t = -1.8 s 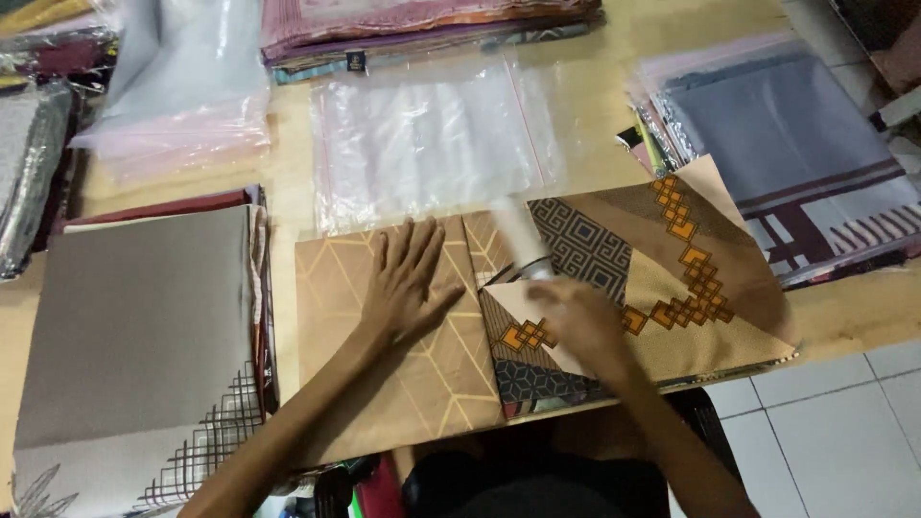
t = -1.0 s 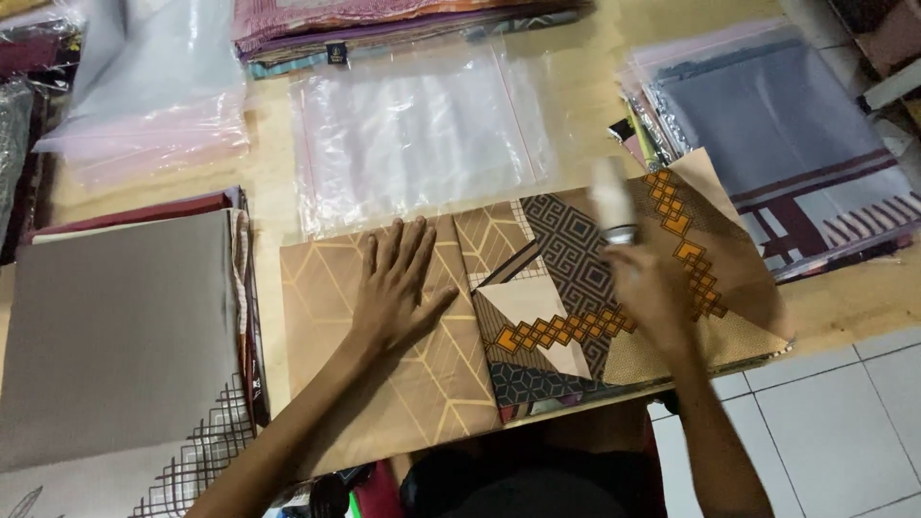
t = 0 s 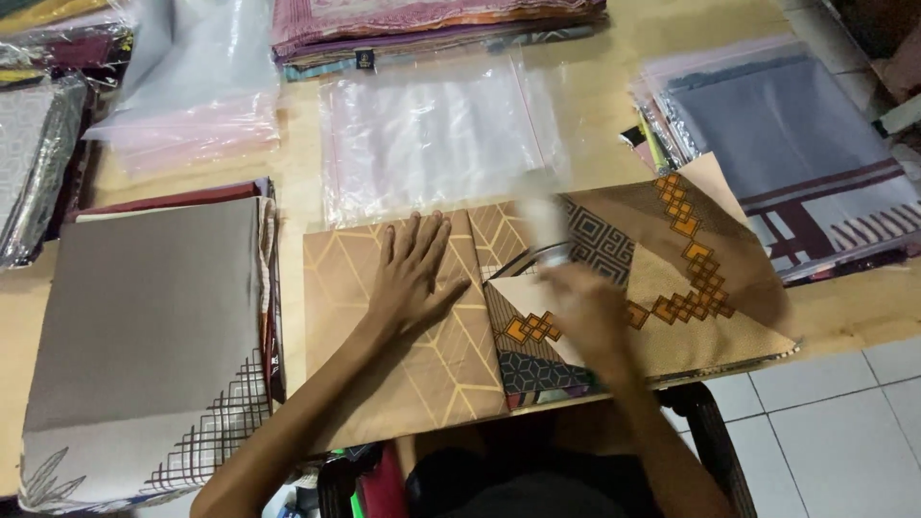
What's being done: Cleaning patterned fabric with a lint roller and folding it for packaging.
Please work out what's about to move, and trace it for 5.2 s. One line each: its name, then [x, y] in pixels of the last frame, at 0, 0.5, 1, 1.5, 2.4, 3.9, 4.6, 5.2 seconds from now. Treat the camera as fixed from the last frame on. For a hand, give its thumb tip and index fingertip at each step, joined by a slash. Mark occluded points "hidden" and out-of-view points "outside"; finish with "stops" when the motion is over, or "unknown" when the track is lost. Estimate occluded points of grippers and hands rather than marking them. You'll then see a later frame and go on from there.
white lint roller: [548, 242] [618, 249] [642, 283] [653, 361] [637, 337] [539, 298] [485, 266] [502, 216]
left hand: [473, 287]/[449, 226] [471, 287]/[448, 226] [472, 292]/[451, 226] [521, 412]/[493, 323] unknown
right hand: [550, 280]/[536, 278] [606, 289]/[599, 286] [625, 325]/[626, 320] [647, 411]/[634, 396] [629, 391]/[625, 369] [544, 350]/[529, 338] [518, 266]/[516, 258] [529, 221]/[530, 213]

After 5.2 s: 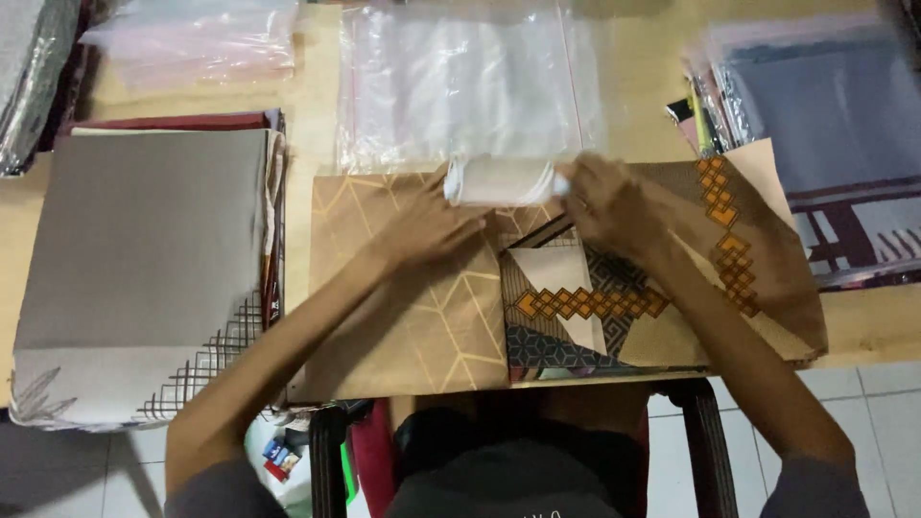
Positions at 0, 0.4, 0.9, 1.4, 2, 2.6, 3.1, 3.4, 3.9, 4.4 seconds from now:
white lint roller: [530, 183] [520, 318] [566, 352] [504, 197] [524, 206] [712, 212] [606, 233] [666, 238] [636, 283] [541, 356]
left hand: [498, 230]/[501, 212] [495, 215]/[515, 188] [518, 315]/[541, 267] [529, 414]/[560, 366] [489, 235]/[486, 180] [493, 236]/[484, 180] [493, 237]/[484, 180] [490, 236]/[482, 181] [490, 230]/[480, 176] [481, 328]/[482, 274]
right hand: [558, 192]/[559, 183] [548, 319]/[549, 309] [602, 350]/[600, 339] [528, 204]/[520, 181] [536, 259]/[519, 245] [692, 254]/[678, 250] [602, 282]/[583, 273] [645, 281]/[636, 273] [621, 332]/[614, 313] [532, 408]/[523, 394]

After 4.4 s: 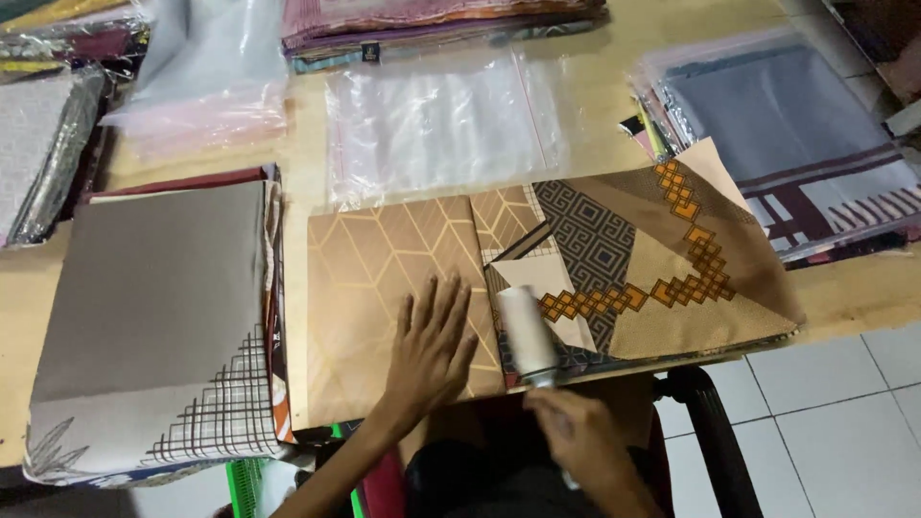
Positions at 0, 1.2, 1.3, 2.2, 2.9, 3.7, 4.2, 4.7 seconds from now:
white lint roller: [537, 361] [617, 353] [542, 367] [526, 373] [514, 382] [500, 243] [628, 209] [552, 229]
left hand: [475, 335]/[469, 285] [479, 336]/[469, 285] [477, 334]/[470, 285] [473, 334]/[468, 284] [476, 333]/[468, 283] [465, 245]/[456, 197] stops
right hand: [534, 413]/[524, 401] [606, 396]/[592, 386] [540, 415]/[527, 412] [529, 419]/[518, 409] [518, 427]/[503, 425] [500, 279]/[493, 275] [618, 240]/[611, 235] [556, 274]/[539, 267]

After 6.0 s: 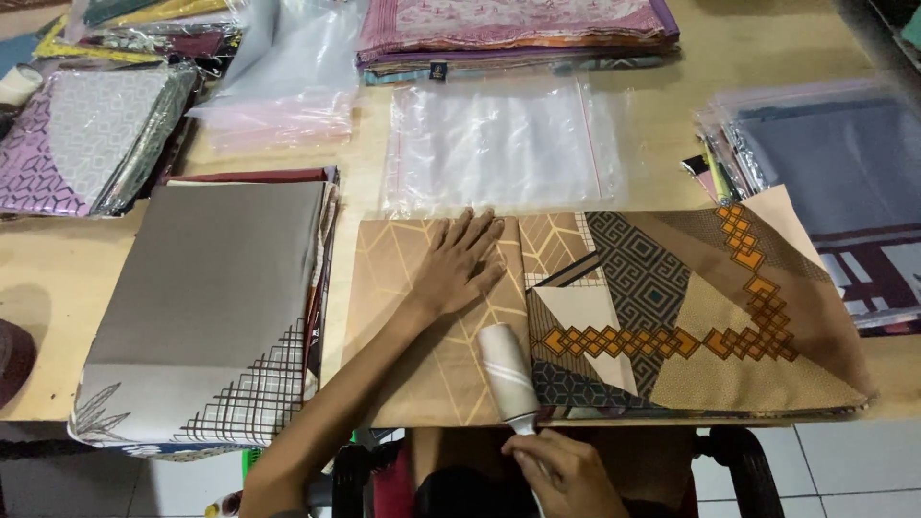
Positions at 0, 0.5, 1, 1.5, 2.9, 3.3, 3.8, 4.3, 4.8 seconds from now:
white lint roller: [517, 403] [699, 402] [528, 407] [676, 405] [506, 273] [504, 230] [506, 239] [471, 227] [353, 275]
left hand: [502, 265]/[502, 219] [506, 264]/[504, 219] [504, 263]/[503, 220] [505, 262]/[504, 219] [560, 448]/[587, 384] [559, 454]/[586, 383] [561, 462]/[590, 385] [408, 358]/[382, 310] [376, 378]/[353, 368]
right hand: [518, 455]/[503, 451] [686, 446]/[666, 441] [529, 454]/[516, 453] [665, 446]/[647, 449] [541, 279]/[521, 255] [539, 248]/[525, 221] [537, 257]/[522, 216] [496, 243]/[481, 223] [391, 262]/[362, 257]

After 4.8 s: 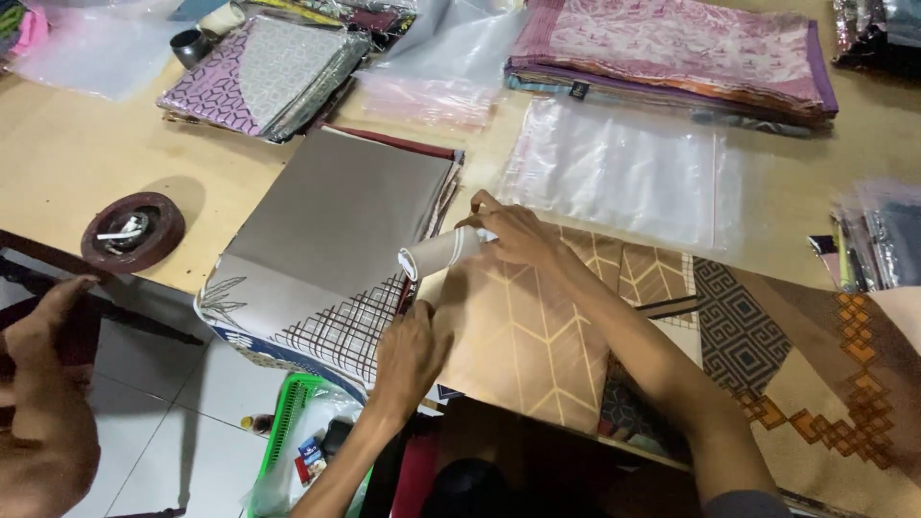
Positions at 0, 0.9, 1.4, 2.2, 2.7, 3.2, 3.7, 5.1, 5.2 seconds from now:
white lint roller: [456, 245] [387, 187] [486, 111] [738, 242] [703, 248] [698, 233] [723, 239] [578, 301] [574, 281]
brown geometric patterned fabric: [676, 353] [589, 329] [625, 323] [661, 355] [654, 350] [659, 347] [654, 349] [675, 350] [675, 350]
left hand: [451, 340]/[433, 325] [372, 288]/[364, 300] [447, 287]/[459, 282] [712, 455]/[760, 454] [684, 477]/[721, 480] [712, 457]/[730, 461] [716, 433]/[721, 407] [617, 414]/[650, 376] [615, 415]/[648, 380]
right hand: [493, 243]/[469, 231] [429, 183]/[410, 180] [501, 148]/[486, 136] [727, 281]/[733, 266] [702, 276]/[725, 286] [701, 258]/[715, 262] [720, 259]/[743, 277] [607, 316]/[604, 303] [599, 297]/[598, 285]

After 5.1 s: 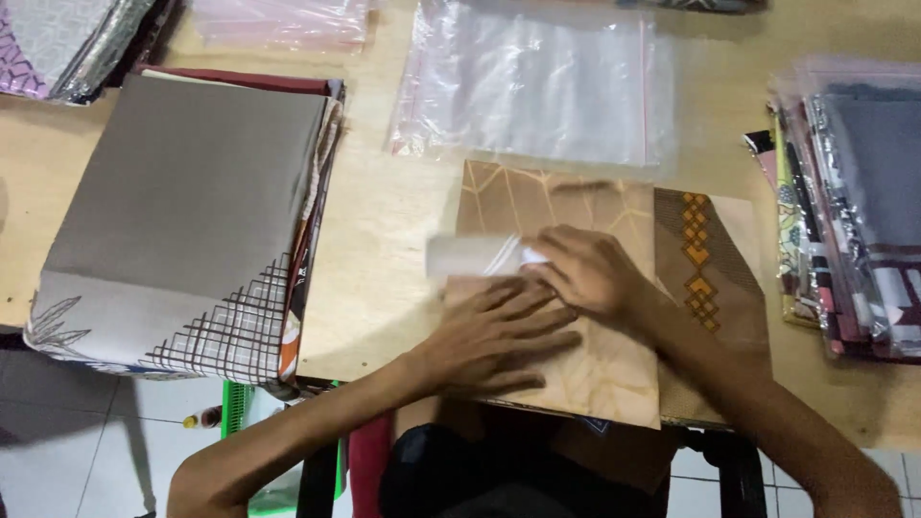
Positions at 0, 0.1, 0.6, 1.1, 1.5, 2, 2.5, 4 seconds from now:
white lint roller: [499, 256] [493, 233] [490, 236] [547, 162] [627, 198] [693, 259] [658, 443] [638, 191]
left hand: [548, 386]/[581, 338] [546, 389]/[580, 341] [542, 388]/[576, 340] [519, 283]/[521, 234] [528, 228]/[511, 176] [619, 237]/[645, 215] [634, 243]/[666, 210] [656, 446]/[714, 414]
right hand: [533, 270]/[528, 253] [522, 248]/[521, 232] [526, 249]/[513, 230] [559, 216]/[553, 193] [617, 235]/[612, 239] [715, 290]/[727, 272] [694, 451]/[688, 425] [668, 203]/[668, 188]

